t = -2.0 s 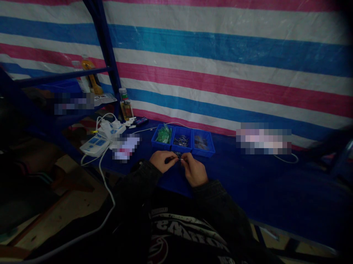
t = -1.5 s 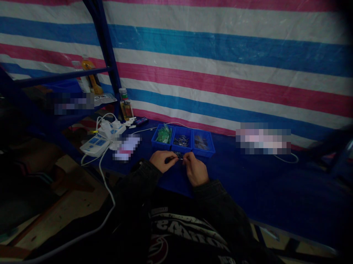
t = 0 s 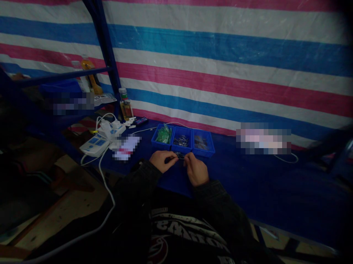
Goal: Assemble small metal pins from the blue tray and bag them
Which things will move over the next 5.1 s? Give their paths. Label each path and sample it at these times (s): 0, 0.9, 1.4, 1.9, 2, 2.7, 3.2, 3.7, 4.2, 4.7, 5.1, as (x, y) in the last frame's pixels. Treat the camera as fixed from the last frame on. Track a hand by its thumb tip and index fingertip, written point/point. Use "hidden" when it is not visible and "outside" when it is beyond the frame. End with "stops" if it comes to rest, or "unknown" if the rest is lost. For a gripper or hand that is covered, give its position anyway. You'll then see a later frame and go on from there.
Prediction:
right hand: (186, 159)/(185, 162) (184, 160)/(183, 164) (180, 162)/(180, 165) (183, 160)/(181, 163) (183, 160)/(181, 165) (181, 162)/(180, 165) (181, 163)/(179, 164) (182, 162)/(181, 164) (182, 161)/(180, 164) (183, 161)/(181, 162) (184, 160)/(182, 161)

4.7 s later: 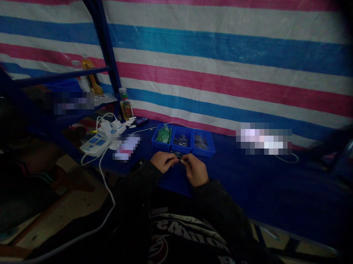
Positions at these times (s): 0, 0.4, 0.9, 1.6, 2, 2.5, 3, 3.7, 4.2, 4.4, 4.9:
small metal pin: (180, 160) (180, 159) (179, 162) (180, 161) (186, 151) hidden hidden hidden hidden hidden hidden
left hand: (178, 161)/(178, 164) (178, 159)/(178, 163) (178, 162)/(179, 163) (179, 162)/(179, 162) (174, 154)/(175, 155) (170, 154)/(169, 154) (170, 156)/(171, 151) (172, 157)/(173, 154) (178, 160)/(179, 156) (179, 162)/(181, 162) (179, 162)/(180, 163)
right hand: (184, 161)/(181, 162) (184, 160)/(183, 161) (181, 161)/(181, 166) (182, 161)/(180, 163) (189, 151)/(188, 152) (184, 157)/(184, 157) (182, 158)/(183, 160) (186, 159)/(186, 160) (184, 161)/(182, 162) stops

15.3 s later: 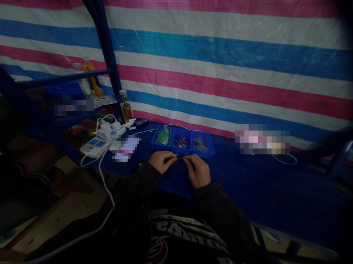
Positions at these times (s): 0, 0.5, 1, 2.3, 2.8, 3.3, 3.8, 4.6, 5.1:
small metal pin: (180, 158) (177, 144) hidden hidden hidden hidden hidden hidden hidden
left hand: (177, 159)/(177, 160) (177, 146)/(176, 148) (177, 157)/(177, 156) (181, 161)/(182, 159) (181, 161)/(180, 163) (181, 160)/(179, 163) (178, 156)/(176, 162) (182, 154)/(180, 158) (179, 150)/(178, 157)
right hand: (187, 160)/(183, 160) (187, 161)/(186, 158) (187, 162)/(185, 160) (188, 161)/(185, 162) (185, 161)/(183, 163) (185, 162)/(182, 162) (183, 159)/(179, 160) (187, 155)/(184, 155) (183, 150)/(181, 154)

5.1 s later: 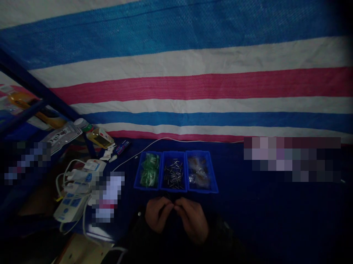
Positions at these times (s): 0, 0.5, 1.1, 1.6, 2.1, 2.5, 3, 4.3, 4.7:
small metal pin: (174, 205) (174, 203) (171, 214) (177, 229) (176, 223) (175, 223) (174, 223) (175, 224) (176, 220)
left hand: (171, 204)/(172, 212) (171, 204)/(175, 209) (170, 218)/(171, 219) (173, 226)/(175, 227) (172, 223)/(174, 226) (171, 222)/(174, 226) (170, 222)/(172, 227) (174, 225)/(175, 223) (172, 224)/(173, 220)
right hand: (177, 206)/(174, 211) (180, 205)/(175, 208) (176, 220)/(170, 219) (184, 244)/(179, 240) outside outside (198, 250)/(192, 249) (180, 230)/(174, 227) (185, 225)/(180, 223)

